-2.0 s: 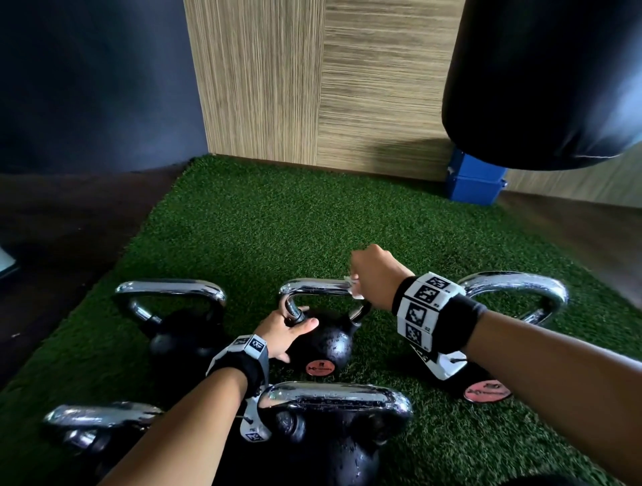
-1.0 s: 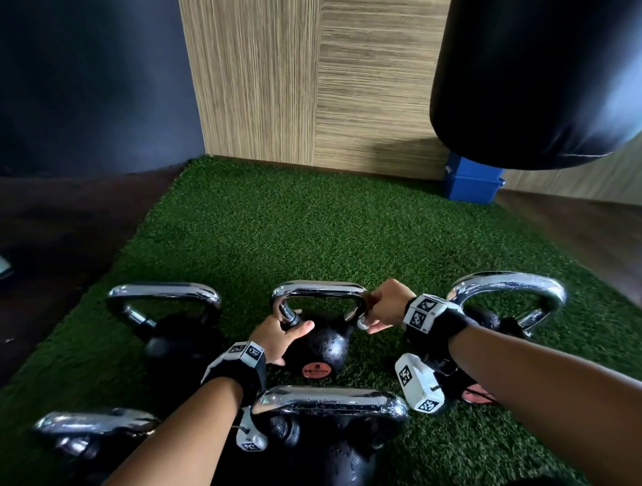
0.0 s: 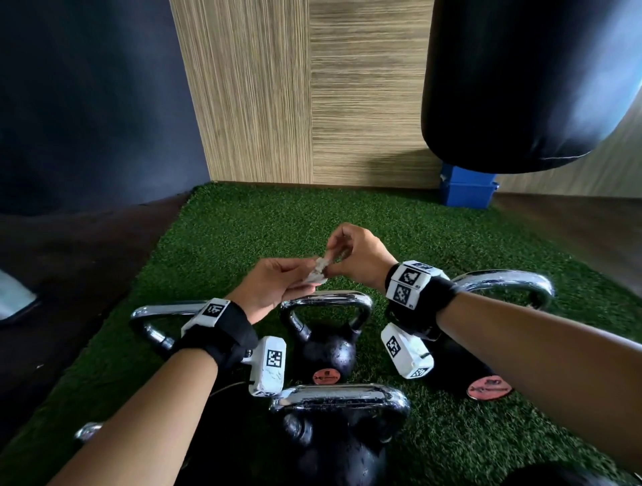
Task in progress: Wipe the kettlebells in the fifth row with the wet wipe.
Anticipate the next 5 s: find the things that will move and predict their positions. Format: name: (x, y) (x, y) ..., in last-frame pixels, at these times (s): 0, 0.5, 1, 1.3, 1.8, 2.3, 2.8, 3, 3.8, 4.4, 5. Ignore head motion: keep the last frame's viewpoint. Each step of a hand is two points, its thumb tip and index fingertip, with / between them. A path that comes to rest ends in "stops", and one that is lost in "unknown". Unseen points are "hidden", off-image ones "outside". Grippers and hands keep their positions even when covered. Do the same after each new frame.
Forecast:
white wet wipe: (317, 272) (328, 284) (324, 297) (298, 296) (277, 320) (288, 333) (317, 309) (316, 306) (323, 281) (322, 309) (320, 361)
left hand: (309, 265)/(318, 262) (325, 278)/(331, 267) (322, 292)/(327, 293) (290, 292)/(296, 285) (275, 315)/(277, 306) (293, 326)/(294, 327) (318, 295)/(311, 306) (314, 303)/(317, 307) (318, 283)/(322, 275) (319, 311)/(320, 310) (323, 363)/(326, 349)
right hand: (320, 275)/(329, 250) (373, 332)/(369, 321) (342, 339)/(354, 331) (342, 340)/(353, 335) (342, 341)/(352, 339) (353, 350)/(350, 334) (357, 358)/(346, 351) (344, 346)/(338, 348) (332, 343)/(335, 337) (331, 345)/(334, 350) (336, 335)/(339, 346)

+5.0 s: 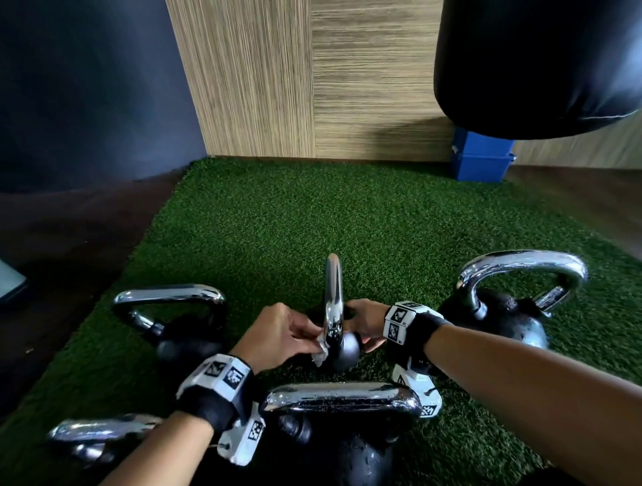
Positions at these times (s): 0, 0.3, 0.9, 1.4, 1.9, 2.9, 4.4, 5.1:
white wet wipe: (320, 350) (312, 325) (318, 248) (359, 274) (342, 289) (330, 262) (332, 323) (332, 314)
small black kettlebell with chrome handle: (332, 331) (330, 327) (330, 327) (334, 323) (332, 320) (331, 318) (331, 321) (330, 323)
left hand: (323, 352)/(326, 337) (315, 327)/(317, 315) (316, 248)/(315, 252) (337, 372)/(340, 316) (337, 361)/(338, 309) (337, 355)/(337, 319) (338, 360)/(343, 335) (339, 364)/(330, 312)
right hand: (338, 320)/(342, 331) (347, 298)/(349, 299) (324, 261)/(320, 252) (358, 278)/(362, 279) (342, 292)/(344, 290) (336, 262)/(331, 262) (333, 321)/(321, 322) (333, 314)/(320, 308)

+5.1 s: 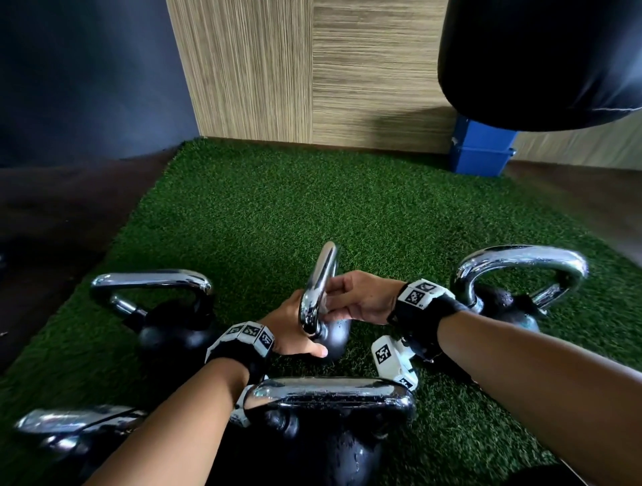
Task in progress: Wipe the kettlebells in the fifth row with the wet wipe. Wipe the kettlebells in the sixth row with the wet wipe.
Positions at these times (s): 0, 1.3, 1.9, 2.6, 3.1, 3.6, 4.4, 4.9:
white wet wipe: (324, 305) hidden hidden (365, 276) (385, 352) (369, 398) (386, 418) (411, 413)
left hand: (329, 356)/(322, 303) (331, 353)/(326, 297) (325, 316)/(313, 299) (270, 284)/(311, 254) (248, 410)/(277, 401) (304, 457)/(287, 427) (312, 434)/(297, 387) (310, 427)/(298, 406)
right hand: (325, 305)/(311, 299) (339, 263)/(338, 263) (338, 260)/(323, 231) (359, 276)/(363, 259) (389, 355)/(370, 325) (376, 389)/(363, 365) (405, 388)/(407, 411) (415, 381)/(415, 382)

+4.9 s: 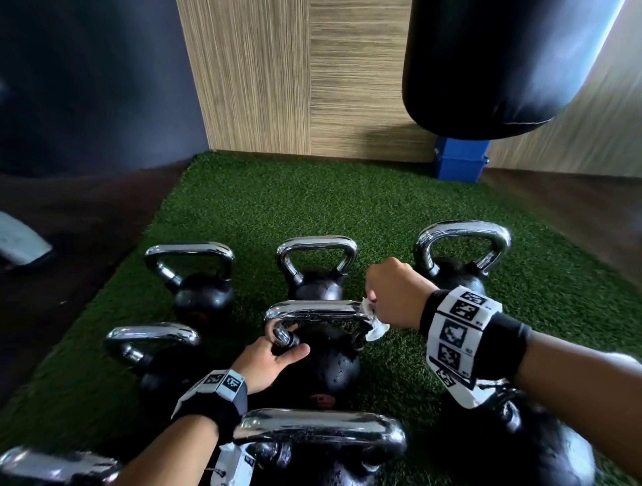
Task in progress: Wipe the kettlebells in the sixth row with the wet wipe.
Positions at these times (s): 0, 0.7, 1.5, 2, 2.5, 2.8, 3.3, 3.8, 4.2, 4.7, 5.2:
white wet wipe: (373, 320) (358, 354) (290, 280) (315, 282) (305, 300) (290, 300) (263, 329) (278, 359) (282, 337) (314, 306) (319, 283)
left hand: (307, 345)/(299, 337) (308, 346)/(299, 325) (293, 254)/(304, 254) (326, 279)/(332, 259) (307, 301)/(315, 290) (283, 305)/(294, 286) (260, 321)/(266, 310) (277, 347)/(281, 342) (286, 322)/(285, 323) (318, 306)/(309, 319) (324, 284)/(325, 278)
right hand: (375, 298)/(377, 302) (373, 355)/(371, 343) (292, 276)/(307, 246) (393, 317)/(383, 310) (339, 357)/(357, 351) (338, 355)/(356, 347) (340, 352)/(358, 344) (338, 360)/(345, 333) (367, 372)/(366, 370) (327, 339)/(336, 318) (317, 342)/(328, 325)

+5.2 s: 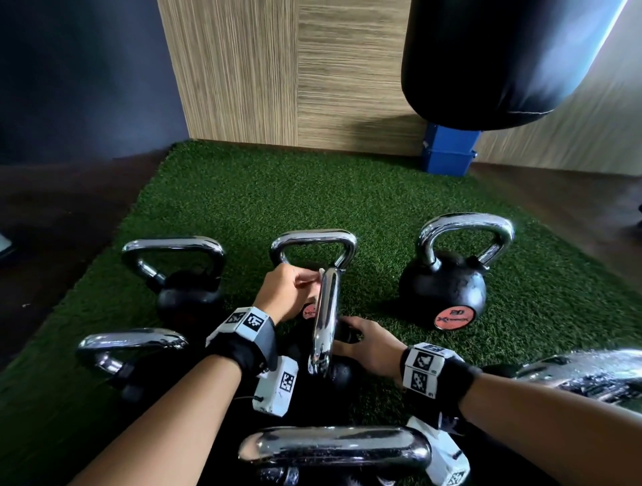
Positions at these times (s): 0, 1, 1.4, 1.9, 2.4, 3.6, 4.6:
white wet wipe: (319, 281) (302, 348) (301, 371) (297, 358) (300, 286) (338, 306) (340, 270)
medium black kettlebell with chrome handle: (326, 353) (324, 354) (325, 353) (324, 351) (325, 351) (328, 346) (325, 336)
left hand: (325, 281)/(325, 276) (307, 345)/(314, 337) (308, 376)/(313, 364) (307, 354)/(307, 341) (295, 277)/(295, 274) (337, 402)/(343, 319) (330, 389)/(331, 324)
right hand: (320, 346)/(329, 325) (320, 346)/(328, 332) (320, 346)/(328, 331) (326, 344)/(334, 332) (302, 300)/(302, 259) (326, 302)/(332, 299) (343, 274)/(337, 258)

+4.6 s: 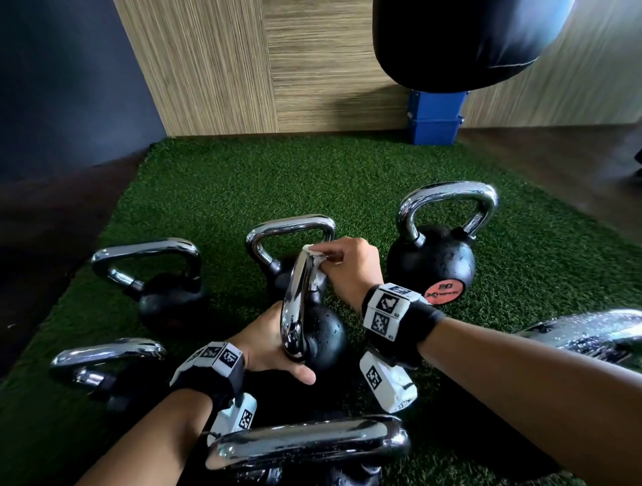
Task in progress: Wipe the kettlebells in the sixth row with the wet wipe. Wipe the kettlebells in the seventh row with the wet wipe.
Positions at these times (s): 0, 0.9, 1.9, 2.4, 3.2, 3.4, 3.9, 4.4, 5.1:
white wet wipe: (315, 257) (301, 323) (305, 345) (307, 327) (315, 288) (316, 283) (316, 293) (316, 303) (352, 294)
medium black kettlebell with chrome handle: (309, 325) (307, 325) (306, 329) (308, 331) (306, 329) (306, 329) (308, 331) (305, 329) (309, 340)
left hand: (315, 378)/(314, 312) (311, 371)/(323, 306) (312, 386)/(326, 333) (312, 387)/(319, 312) (306, 389)/(313, 302) (306, 387)/(313, 303) (310, 390)/(314, 301) (309, 363)/(301, 281) (260, 347)/(298, 274)
right hand: (319, 261)/(311, 245) (300, 326)/(306, 306) (315, 342)/(295, 341) (304, 330)/(294, 322) (308, 290)/(318, 285) (305, 282)/(320, 280) (310, 285)/(317, 284) (319, 277)/(323, 279) (341, 271)/(348, 274)

